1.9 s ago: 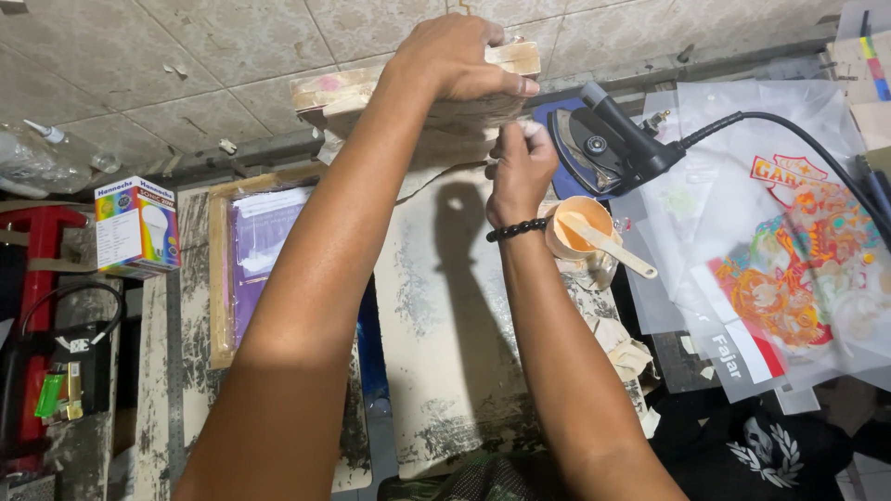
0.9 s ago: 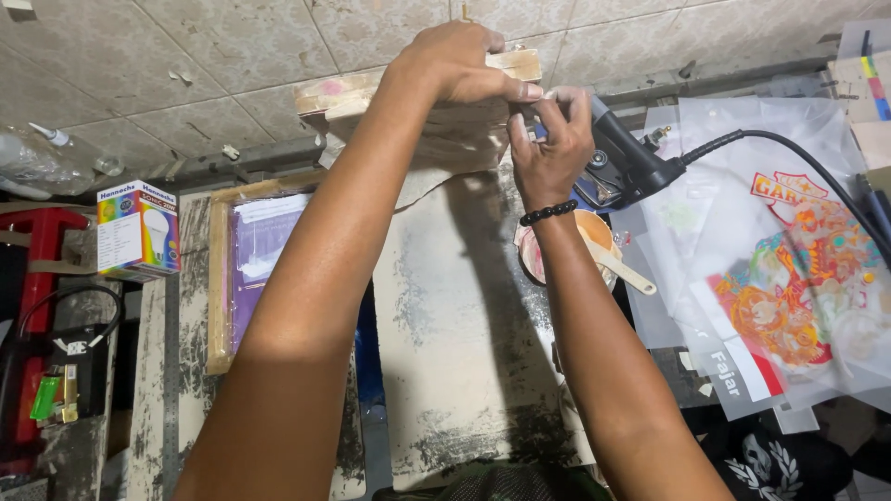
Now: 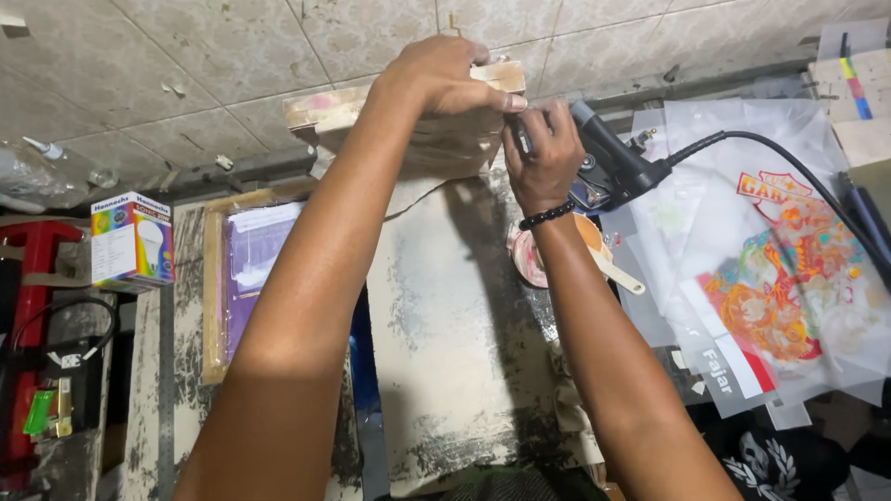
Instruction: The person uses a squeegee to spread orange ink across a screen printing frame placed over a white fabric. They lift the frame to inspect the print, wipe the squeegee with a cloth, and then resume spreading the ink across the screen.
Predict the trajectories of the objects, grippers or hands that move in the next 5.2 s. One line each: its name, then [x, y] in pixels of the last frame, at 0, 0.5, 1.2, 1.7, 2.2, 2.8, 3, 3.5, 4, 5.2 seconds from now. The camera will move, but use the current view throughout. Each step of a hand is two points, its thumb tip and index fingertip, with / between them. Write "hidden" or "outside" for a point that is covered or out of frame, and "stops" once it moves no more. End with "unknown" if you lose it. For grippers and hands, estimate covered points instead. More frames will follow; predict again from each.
left hand: [525, 108]/[491, 65] [526, 108]/[491, 64] [527, 114]/[490, 78] [527, 117]/[488, 87] [527, 120]/[483, 96] [516, 117]/[491, 80] [526, 117]/[486, 87] [531, 118]/[494, 69] [530, 115]/[493, 74] [528, 133]/[490, 92]
right hand: [512, 117]/[524, 125] [498, 145]/[514, 138] [493, 156]/[495, 149] [475, 182]/[484, 180] [494, 178]/[508, 175] [529, 144]/[524, 140] [538, 132]/[535, 134] [526, 127]/[542, 130] [540, 113]/[541, 122] [514, 128]/[505, 66]

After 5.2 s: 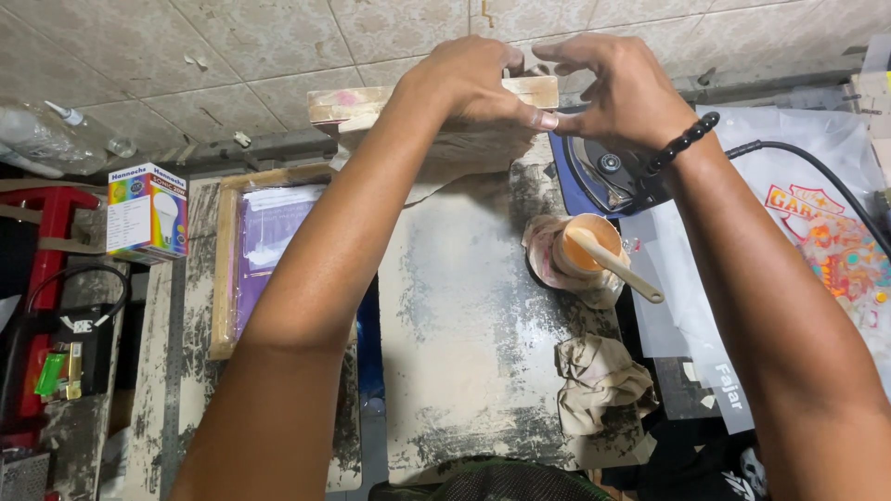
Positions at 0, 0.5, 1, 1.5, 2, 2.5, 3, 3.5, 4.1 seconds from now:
left hand: [555, 129]/[518, 83] [552, 138]/[514, 91] [555, 134]/[523, 76] [555, 132]/[531, 69] [556, 128]/[522, 75] [547, 136]/[521, 75] [542, 141]/[517, 84] [531, 145]/[516, 69] [401, 84]/[385, 63]
right hand: [541, 122]/[537, 57] [548, 136]/[533, 83] [536, 127]/[517, 77] [542, 137]/[518, 73] [540, 128]/[519, 65] [534, 132]/[528, 87] [532, 139]/[533, 92] [541, 141]/[524, 88] [545, 138]/[526, 85]

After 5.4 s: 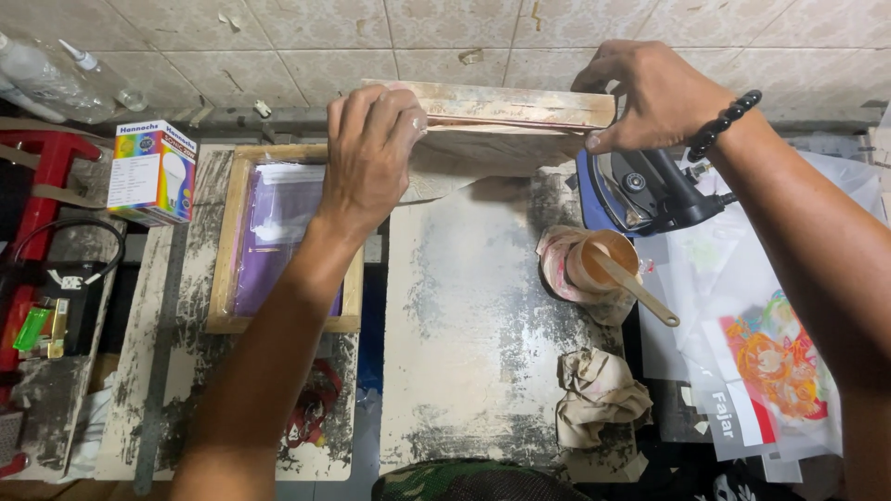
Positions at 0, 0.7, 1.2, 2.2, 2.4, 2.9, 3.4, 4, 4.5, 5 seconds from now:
wooden screen frame with orange ink: [484, 114] [486, 115] [485, 115] [481, 145] [483, 145] [484, 145] [485, 150] [485, 155] [486, 180] [471, 226]
white fabric piece: [476, 154] [475, 154] [474, 155] [474, 172] [476, 173] [477, 173] [471, 182] [463, 194] [454, 235] [428, 307]
left hand: [409, 118]/[418, 121] [406, 115]/[413, 122] [413, 123]/[397, 82] [449, 197]/[447, 199] [439, 207]/[442, 203] [438, 205]/[437, 201] [445, 195]/[483, 198] [439, 170]/[464, 184] [414, 170]/[429, 187] [371, 193]/[383, 197]
right hand: [595, 146]/[578, 92] [595, 148]/[578, 94] [593, 152]/[576, 97] [587, 177]/[573, 126] [587, 178]/[575, 127] [592, 178]/[577, 128] [592, 183]/[579, 132] [591, 191]/[578, 143] [577, 234]/[573, 175] [552, 313]/[555, 249]

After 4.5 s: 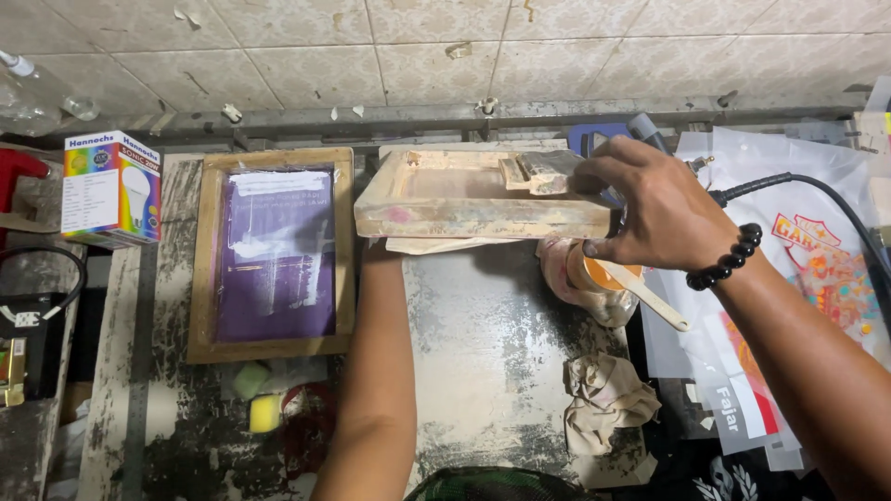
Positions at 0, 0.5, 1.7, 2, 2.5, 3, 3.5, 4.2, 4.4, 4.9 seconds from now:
wooden screen frame with orange ink: [480, 191] [466, 237] [465, 266] stops
white fabric piece: [445, 245] [425, 329] hidden hidden hidden hidden hidden hidden hidden hidden
crumpled beige rag: [607, 401] [607, 401] [607, 401] [598, 399] [601, 392] [607, 452] [613, 425] [638, 434] [592, 420] [578, 417]
left hand: [399, 178]/[416, 194] [353, 202]/[366, 203] [356, 258]/[390, 243] [404, 304]/[444, 295] [592, 408]/[587, 354] [602, 428]/[601, 437] [587, 423]/[587, 432] [570, 454]/[617, 421] [566, 430]/[581, 424] [590, 434]/[563, 355]
right hand: [583, 248]/[575, 185] [556, 327]/[557, 261] [537, 376]/[533, 334] [583, 414]/[601, 374] [596, 378]/[588, 358] [613, 381]/[599, 402] [609, 389]/[601, 404] [650, 352]/[632, 380] [567, 413]/[570, 393] [580, 423]/[540, 393]

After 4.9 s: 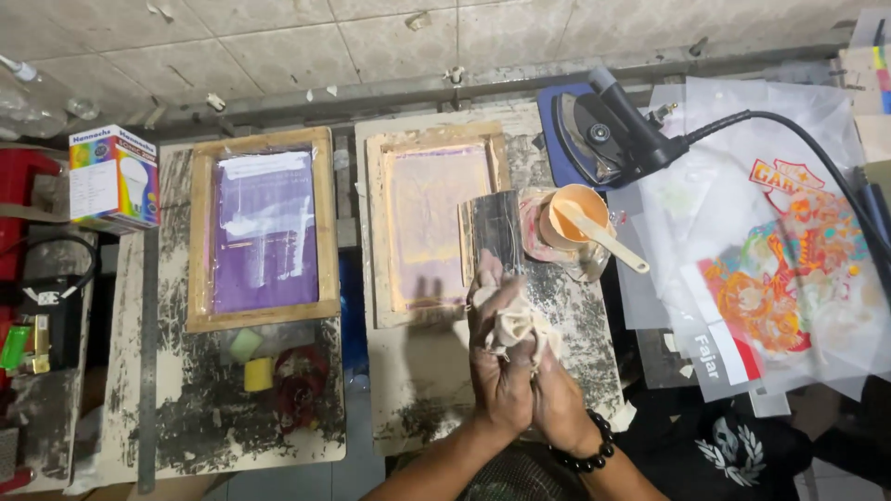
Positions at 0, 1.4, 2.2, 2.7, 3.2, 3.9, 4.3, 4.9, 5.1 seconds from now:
squeegee: [490, 234] [490, 234] [490, 234] [490, 234] [489, 237] [465, 133] [442, 159] [440, 187] [443, 213]
crumpled beige rag: [518, 331] [480, 308] [566, 346] [571, 359] [543, 348] stops
left hand: [519, 338]/[502, 275] [468, 258]/[522, 276] [535, 348]/[576, 357] [421, 307]/[427, 313] [402, 265]/[388, 263] [402, 260]/[386, 254] stops
right hand: [535, 349]/[502, 328] [528, 361]/[520, 346] [565, 331]/[560, 312] [535, 341]/[561, 291] [502, 256]/[524, 241] [486, 167]/[491, 150] [474, 171]/[466, 158] [478, 195]/[482, 195] [480, 221]/[483, 226]

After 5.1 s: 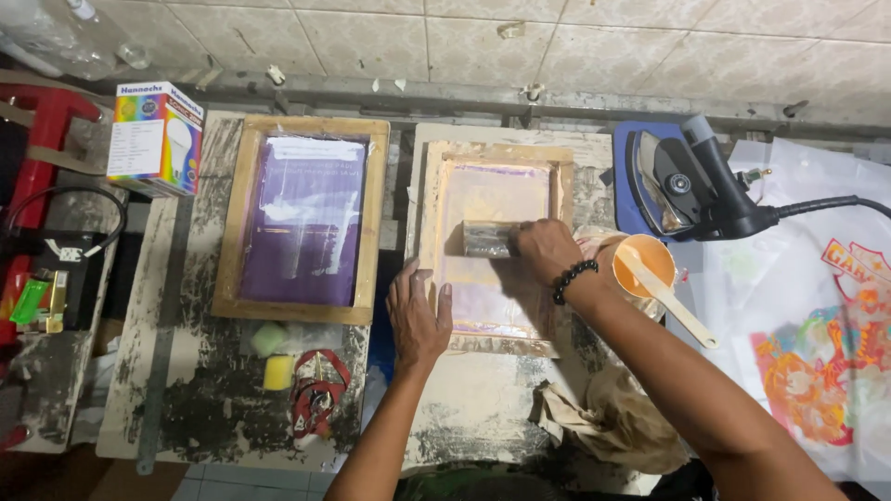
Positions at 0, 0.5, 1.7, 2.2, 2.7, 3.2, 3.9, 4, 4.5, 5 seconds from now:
squeegee: [496, 239] [506, 214] [493, 212] [497, 206] [475, 270] [473, 228] [474, 229] [473, 252] [478, 218] [495, 181]
left hand: [448, 286]/[432, 274] [440, 285]/[431, 276] [426, 285]/[425, 276] stops
right hand: [529, 251]/[530, 256] [537, 238]/[536, 227] [518, 221]/[511, 215] [528, 224]/[525, 216] [512, 281]/[514, 283] [504, 243]/[497, 235] [509, 238]/[511, 240] [509, 267]/[511, 271] [507, 224]/[502, 221] [529, 201]/[531, 199]

